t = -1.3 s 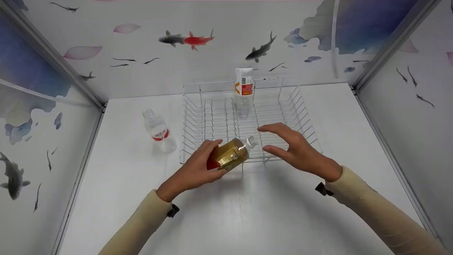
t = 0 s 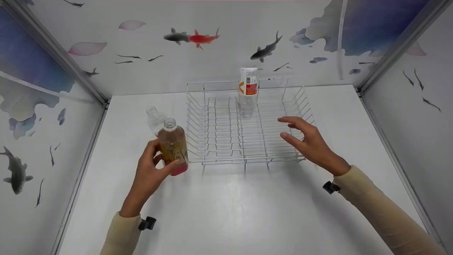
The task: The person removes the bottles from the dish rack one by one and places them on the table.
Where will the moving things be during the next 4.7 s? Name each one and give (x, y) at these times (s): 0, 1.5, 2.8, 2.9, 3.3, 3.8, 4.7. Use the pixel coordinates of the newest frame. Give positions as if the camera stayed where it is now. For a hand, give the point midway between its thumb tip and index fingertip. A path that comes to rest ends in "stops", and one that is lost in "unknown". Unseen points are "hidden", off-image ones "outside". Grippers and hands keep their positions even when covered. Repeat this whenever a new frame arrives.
plastic bottle with gold and red label: (173, 148) (146, 153) stops
left hand: (179, 150) (151, 155) (150, 154) (150, 154) (146, 154) (144, 157) (169, 161)
right hand: (283, 128) (286, 127) (289, 128) (289, 128) (290, 127) (289, 127) (289, 115)

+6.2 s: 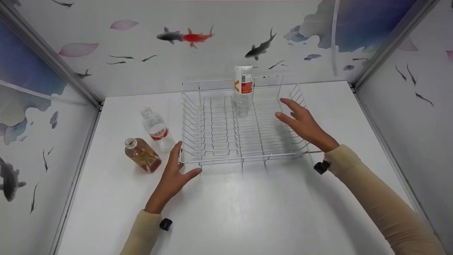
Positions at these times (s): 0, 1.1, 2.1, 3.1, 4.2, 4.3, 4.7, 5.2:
right hand: (281, 107) (277, 101) (271, 95) (265, 95) (252, 96) (252, 96) (249, 96) (247, 95)

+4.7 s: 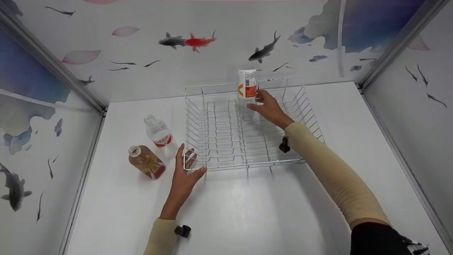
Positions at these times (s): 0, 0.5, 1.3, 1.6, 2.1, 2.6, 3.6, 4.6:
clear bottle with white, red and orange label: (247, 94) (247, 93) (260, 85) (262, 89) (268, 98) (276, 109) (288, 126) (276, 143)
right hand: (254, 99) (251, 99) (263, 93) (266, 96) (273, 105) (281, 118) (292, 135) (287, 149)

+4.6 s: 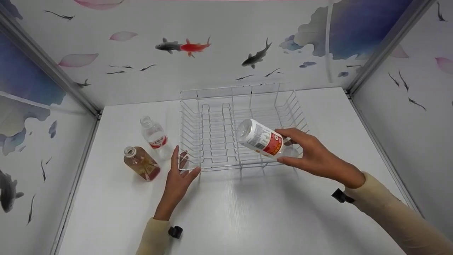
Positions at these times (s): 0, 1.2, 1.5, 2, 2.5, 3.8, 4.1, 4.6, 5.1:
clear bottle with white, red and orange label: (268, 142) (265, 153) (262, 155) (258, 159) (255, 163) (250, 174) (242, 174) (220, 172) (194, 170)
left hand: (194, 156) (192, 157) (194, 156) (212, 160) (231, 166) (248, 177) (241, 176) (223, 176) (199, 173)
right hand: (278, 148) (277, 154) (275, 156) (270, 160) (268, 163) (258, 173) (266, 157) (283, 141) (289, 139)

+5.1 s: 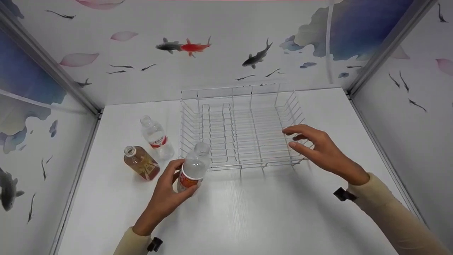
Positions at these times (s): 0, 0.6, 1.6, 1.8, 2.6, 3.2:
clear bottle with white, red and orange label: (193, 170) (170, 169) (160, 172) (161, 172) (165, 167) (163, 168)
left hand: (199, 173) (176, 172) (166, 175) (166, 175) (168, 170) (168, 171)

